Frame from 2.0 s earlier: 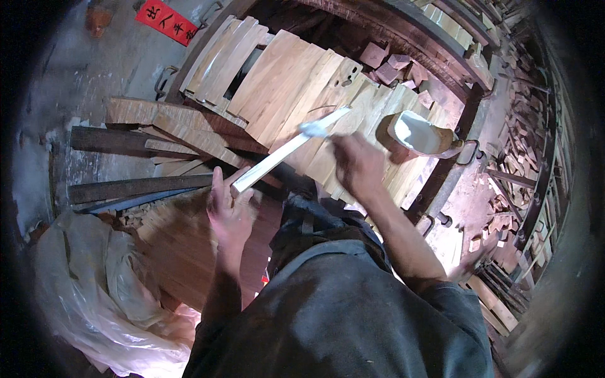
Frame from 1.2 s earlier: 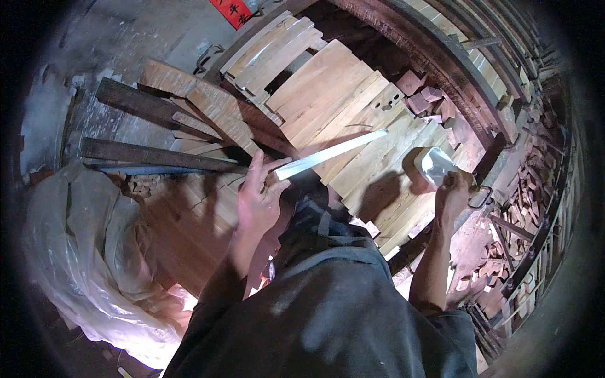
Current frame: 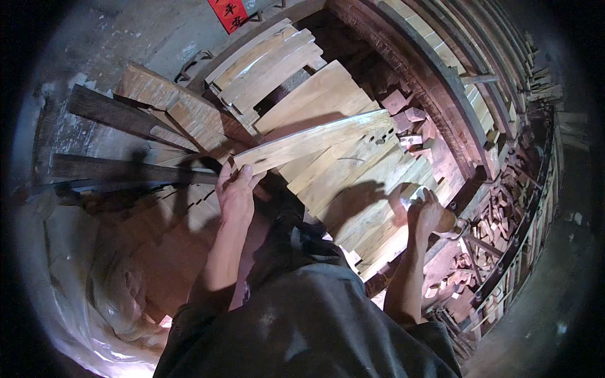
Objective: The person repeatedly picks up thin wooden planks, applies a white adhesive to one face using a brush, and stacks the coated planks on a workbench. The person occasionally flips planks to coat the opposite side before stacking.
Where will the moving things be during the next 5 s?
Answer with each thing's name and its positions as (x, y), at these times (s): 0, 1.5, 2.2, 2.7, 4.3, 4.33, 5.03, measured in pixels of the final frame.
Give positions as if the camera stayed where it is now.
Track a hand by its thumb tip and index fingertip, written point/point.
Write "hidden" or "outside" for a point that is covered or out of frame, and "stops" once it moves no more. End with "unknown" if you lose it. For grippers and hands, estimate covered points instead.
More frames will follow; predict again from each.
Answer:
wooden plank with a notched end: (312, 140) (297, 93) (296, 92) (295, 92) (295, 85) stops
thin wooden plank: (295, 96) hidden hidden hidden (311, 107) (311, 108) (322, 193)
left hand: (246, 166)/(243, 153) (262, 127)/(256, 129) (256, 127)/(255, 134) (260, 125)/(259, 132) (268, 132)/(255, 131) (267, 134)/(252, 132) (270, 203)/(273, 196)
right hand: (423, 198)/(426, 188) (352, 64)/(363, 58) (356, 61)/(366, 56) (350, 67)/(360, 56) (356, 71)/(360, 64) (357, 73)/(362, 66) (384, 171)/(381, 169)

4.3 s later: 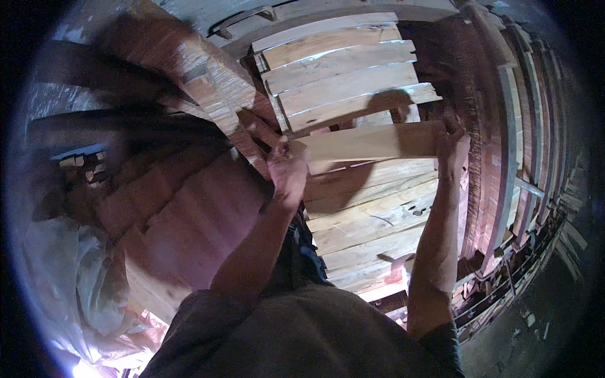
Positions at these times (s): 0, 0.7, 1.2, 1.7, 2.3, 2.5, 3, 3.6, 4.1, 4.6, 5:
thin wooden plank: (371, 143) (339, 237) (352, 268) (352, 265) (351, 246) (350, 244) (356, 245) (363, 261) (360, 266) (365, 252) (359, 257)
thin wooden plank: hidden (371, 145) (371, 145) (371, 145) (371, 145) (371, 145) (371, 145) (368, 156) (376, 165) (384, 173) (384, 173)
left hand: (307, 152)/(290, 137) (282, 235)/(287, 224) (260, 123)/(267, 123) (263, 113)/(275, 111) (325, 164)/(323, 149) (317, 215)/(317, 208) (303, 264)/(304, 256) (357, 144)/(356, 123) (364, 170)/(369, 148) (320, 275)/(324, 251) (301, 283)/(302, 264)
right hand: (438, 127)/(445, 120) (406, 240)/(404, 235) (403, 279)/(406, 274) (398, 275)/(403, 269) (410, 255)/(415, 249) (373, 269)/(377, 265) (325, 265)/(327, 261) (340, 284)/(341, 282) (337, 288)/(337, 286) (362, 278)/(368, 273) (417, 287)/(427, 287)

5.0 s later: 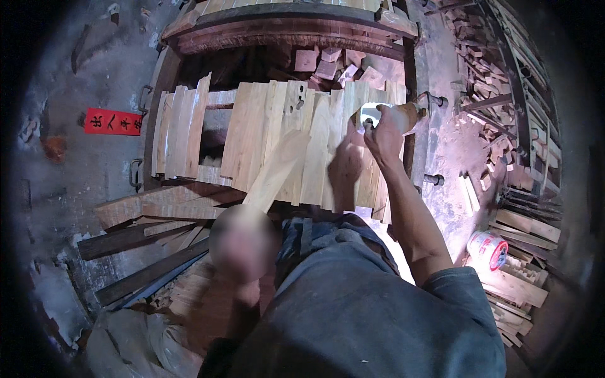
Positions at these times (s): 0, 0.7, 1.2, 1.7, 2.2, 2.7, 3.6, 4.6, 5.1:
glue brush: (371, 121) (372, 127) (370, 125) (375, 129) (320, 158) (288, 201) (336, 127) (319, 150) (295, 190)
thin wooden plank: (277, 172) (306, 171) (303, 166) (290, 175) (290, 177) (293, 173) (289, 168) (287, 168) (292, 162)
left hand: (244, 225)/(245, 217) (279, 236)/(272, 222) (282, 229)/(272, 216) (271, 226)/(262, 213) (266, 219)/(259, 204) (262, 217)/(258, 200) (258, 213)/(251, 200) (260, 210)/(251, 199) (268, 206)/(263, 197)
right hand: (368, 122)/(377, 109) (386, 135)/(389, 128) (380, 136)/(380, 129) (389, 146)/(384, 146) (352, 166)/(350, 164) (326, 204)/(323, 200) (351, 134)/(353, 131) (345, 154)/(344, 153) (328, 192)/(324, 194)

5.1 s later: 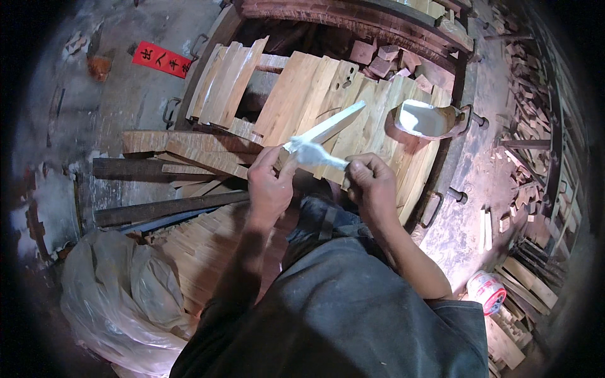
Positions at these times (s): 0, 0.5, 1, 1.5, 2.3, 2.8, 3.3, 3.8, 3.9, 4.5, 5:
glue brush: (320, 156) (321, 148) (369, 109) (378, 122) (412, 127) stops
thin wooden plank: (324, 128) (327, 131) (321, 131) (316, 128) (253, 94) (260, 91) (253, 88) stops
thin wooden plank: (275, 94) (275, 94) (275, 94) (275, 94) (275, 94) (275, 94) (275, 94) (275, 94) (275, 94) (280, 83) (347, 127)
left hand: (289, 161)/(287, 151) (288, 165)/(285, 153) (283, 164)/(279, 153) (274, 159)/(272, 145) (239, 135)/(241, 134) (247, 136)/(244, 139) (269, 97)/(266, 85) (267, 96)/(265, 85) (264, 97)/(262, 87) (275, 111)/(277, 107) (327, 183)/(328, 158)
right hand: (352, 161)/(347, 164) (353, 172)/(351, 164) (386, 119)/(386, 117) (396, 140)/(389, 127) (378, 159)/(375, 141) (367, 159)/(362, 143) (359, 155)/(353, 139) (360, 164)/(355, 148) (361, 167)/(355, 151) (354, 187)/(352, 173) (337, 154)/(328, 157)

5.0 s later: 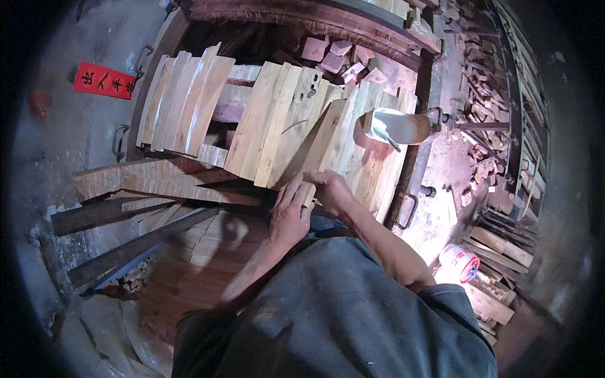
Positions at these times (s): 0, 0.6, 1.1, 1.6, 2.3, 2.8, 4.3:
glue brush: (388, 135) (381, 131) (373, 124) (379, 134) (317, 175) (323, 157) (336, 140)
thin wooden plank: (321, 146) (320, 148) (305, 146) (302, 144) (306, 166) (300, 167) (298, 166)
left hand: (307, 206)/(305, 181) (299, 201)/(289, 183) (290, 202)/(270, 173) (267, 184)/(267, 177) (273, 201)/(267, 187) (269, 203)/(264, 190) (263, 202)/(259, 190)
right hand: (311, 173)/(301, 176) (388, 146)/(389, 138) (383, 132)/(382, 129) (389, 152)/(384, 148) (339, 191)/(340, 183) (349, 163)/(347, 159) (349, 155)/(346, 148)

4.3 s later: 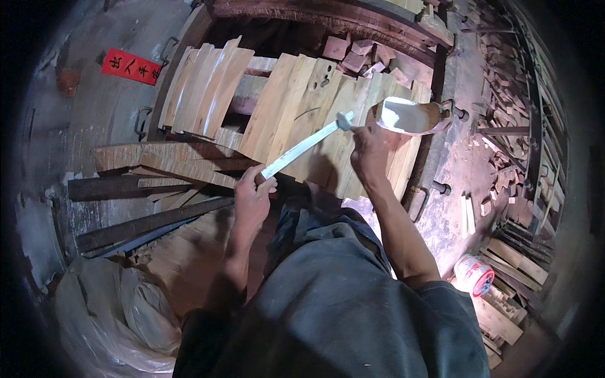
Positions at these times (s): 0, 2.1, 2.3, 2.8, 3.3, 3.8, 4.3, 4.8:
glue brush: (346, 124) (402, 126) (400, 125) (402, 127) (409, 133) (403, 129) stops
thin wooden plank: (305, 146) (263, 112) (256, 99) (248, 96) (250, 89) (244, 89) (242, 97) (242, 97)
narrow wooden plank: (266, 104) (266, 104) (266, 104) (266, 104) (266, 104) (266, 104) (272, 101) (281, 102)
left hand: (270, 179)/(267, 168) (233, 155)/(236, 150) (236, 137)/(234, 134) (254, 125)/(248, 116) (252, 100)/(252, 83) (249, 105)/(244, 91) (259, 124)/(255, 116) (280, 129)/(274, 121)
right hand: (359, 139)/(355, 132) (411, 146)/(415, 123) (406, 156)/(409, 131) (404, 165)/(405, 142) (420, 169)/(424, 150) (420, 160)/(421, 145) (411, 156)/(413, 136) (411, 150)/(411, 138)

